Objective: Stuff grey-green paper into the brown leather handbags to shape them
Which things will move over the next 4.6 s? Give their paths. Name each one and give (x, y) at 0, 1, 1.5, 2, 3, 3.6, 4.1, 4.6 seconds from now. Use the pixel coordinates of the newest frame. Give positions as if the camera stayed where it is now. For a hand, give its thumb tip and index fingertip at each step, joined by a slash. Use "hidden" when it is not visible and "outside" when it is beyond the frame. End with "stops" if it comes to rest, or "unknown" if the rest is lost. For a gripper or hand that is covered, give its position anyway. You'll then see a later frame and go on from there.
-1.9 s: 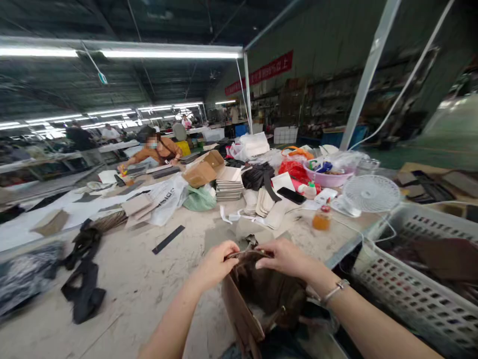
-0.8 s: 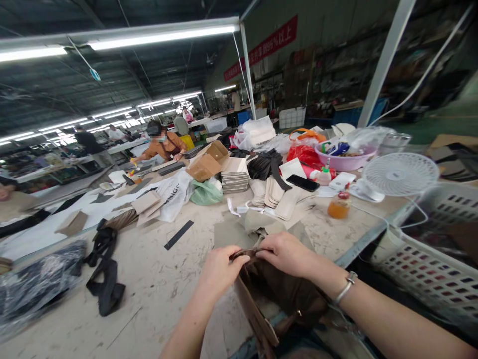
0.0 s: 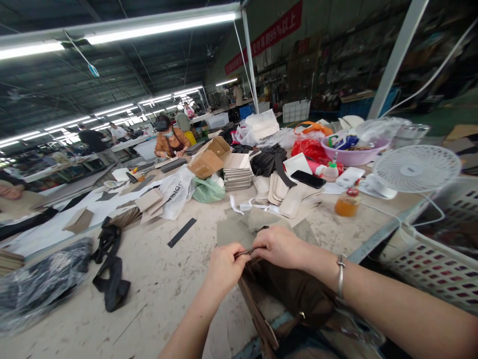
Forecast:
brown leather handbag: (281, 297) (280, 295) (260, 276) (275, 282) (282, 300) (254, 277) (254, 282) (256, 294)
left hand: (246, 257)/(247, 262) (244, 254)/(246, 260) (253, 273)/(253, 257) (246, 252)/(251, 254) (250, 261)/(250, 245) (235, 269)/(240, 274) (225, 264)/(235, 270) (237, 267)/(245, 274)
right hand: (254, 254)/(255, 255) (261, 267)/(251, 246) (261, 250)/(261, 256) (265, 255)/(262, 257) (264, 247)/(267, 253) (259, 251)/(262, 260) (255, 254)/(257, 264) (251, 265)/(255, 272)

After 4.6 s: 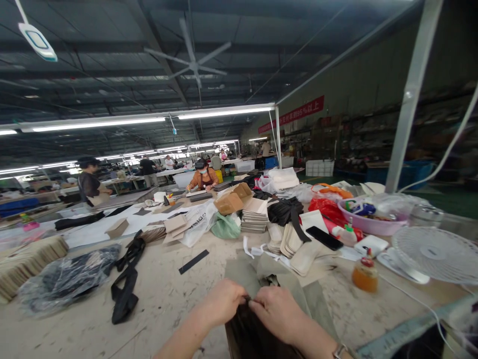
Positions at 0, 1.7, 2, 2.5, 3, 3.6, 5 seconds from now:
brown leather handbag: (255, 335) (259, 315) (272, 330) (263, 331) (264, 331) (270, 328) (278, 337)
left hand: (243, 300)/(248, 311) (238, 312)/(223, 282) (231, 316)/(228, 286) (239, 315)/(235, 297) (242, 318)/(238, 297) (233, 333)/(245, 321) (239, 332)/(246, 318)
right hand: (255, 302)/(258, 314) (291, 348)/(278, 311) outside/(307, 340) (255, 302)/(247, 299) (251, 295)/(249, 297) (262, 306)/(258, 314) (268, 316)/(252, 316)

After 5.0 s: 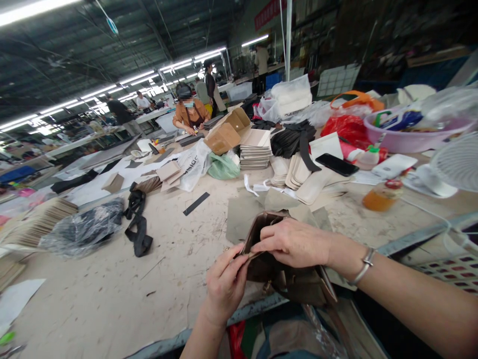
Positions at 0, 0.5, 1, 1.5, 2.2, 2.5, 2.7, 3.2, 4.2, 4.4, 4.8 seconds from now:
brown leather handbag: (284, 269) (277, 269) (270, 265) (267, 265) (272, 257) (273, 258) (273, 259) (268, 256) (271, 255) stops
left hand: (242, 266)/(249, 257) (242, 262)/(247, 258) (241, 254)/(217, 231) (241, 252)/(224, 230) (239, 249)/(224, 230) (241, 250)/(226, 231) (241, 250)/(226, 231) (251, 257)/(228, 231) (245, 245)/(248, 238) (247, 240)/(248, 237) (253, 235)/(252, 233)
right hand: (273, 253)/(255, 254) (259, 253)/(261, 255) (252, 239)/(256, 243) (249, 235)/(254, 239) (260, 230)/(262, 231) (258, 223)/(252, 216) (256, 223)/(254, 221) (255, 221)/(256, 222) (255, 217)/(256, 220) stops

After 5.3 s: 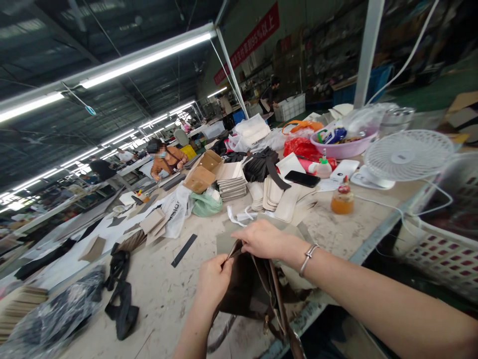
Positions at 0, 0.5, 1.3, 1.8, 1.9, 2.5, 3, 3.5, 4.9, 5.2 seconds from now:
brown leather handbag: (258, 285) (257, 287) (255, 289) (256, 289) (254, 289) (263, 293) (263, 293) (267, 305) (261, 295) (260, 293)
left hand: (229, 259)/(231, 271) (232, 260)/(232, 270) (235, 249)/(234, 247) (237, 242)/(235, 253) (237, 241)/(235, 252) (240, 243)/(240, 246) (232, 249)/(231, 257) (233, 300)/(227, 261) (252, 266)/(250, 272) (247, 259)/(247, 264)
right hand: (244, 248)/(235, 241) (242, 242)/(244, 243) (250, 276)/(246, 227) (269, 325)/(261, 248) (276, 318)/(263, 250) (296, 290)/(283, 245) (298, 280)/(284, 258) (265, 257)/(268, 253) (268, 255)/(265, 255) (267, 255)/(265, 256)

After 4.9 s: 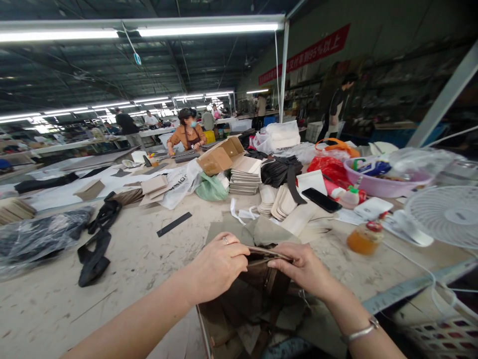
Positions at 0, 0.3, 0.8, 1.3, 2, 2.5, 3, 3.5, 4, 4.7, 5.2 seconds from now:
brown leather handbag: (250, 304) (250, 302) (251, 299) (255, 298) (254, 290) (256, 285) (249, 291) (256, 291) (255, 289) (258, 292) (257, 293)
left hand: (249, 266)/(244, 272) (247, 256)/(244, 262) (248, 246)/(243, 254) (248, 244)/(243, 251) (242, 250)/(237, 251) (241, 244)/(238, 249) (239, 261)/(238, 266) (245, 252)/(244, 256) (246, 250)/(247, 248) (241, 249)/(249, 247) (243, 250)/(246, 252)
right hand: (271, 262)/(266, 261) (271, 261)/(266, 262) (270, 257)/(275, 268) (270, 267)/(262, 246) (262, 243)/(269, 255) (264, 243)/(274, 255) (265, 246)/(268, 256) (266, 245)/(271, 255) (267, 245)/(273, 255) (267, 246)/(270, 255) (266, 260)/(262, 244)

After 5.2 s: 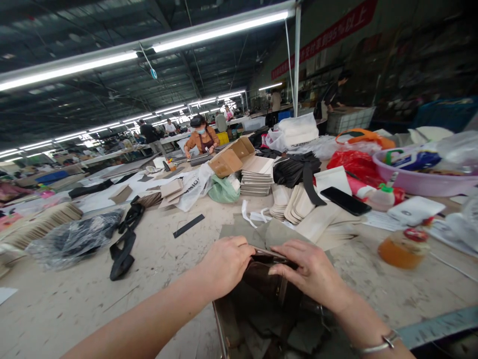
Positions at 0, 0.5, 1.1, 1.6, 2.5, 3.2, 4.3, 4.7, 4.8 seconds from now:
brown leather handbag: (263, 307) (266, 306) (266, 305) (269, 306) (269, 302) (274, 304) stops
left hand: (249, 258)/(253, 260) (255, 262)/(251, 272) (256, 259)/(261, 260) (259, 275)/(259, 286) (260, 256)/(250, 263) (260, 249)/(253, 259) stops
right hand: (273, 271)/(270, 252) (277, 264)/(273, 246) (278, 266)/(273, 245) (277, 270)/(272, 248) (273, 255)/(281, 263) (274, 256)/(279, 265) (277, 256)/(277, 261) stops

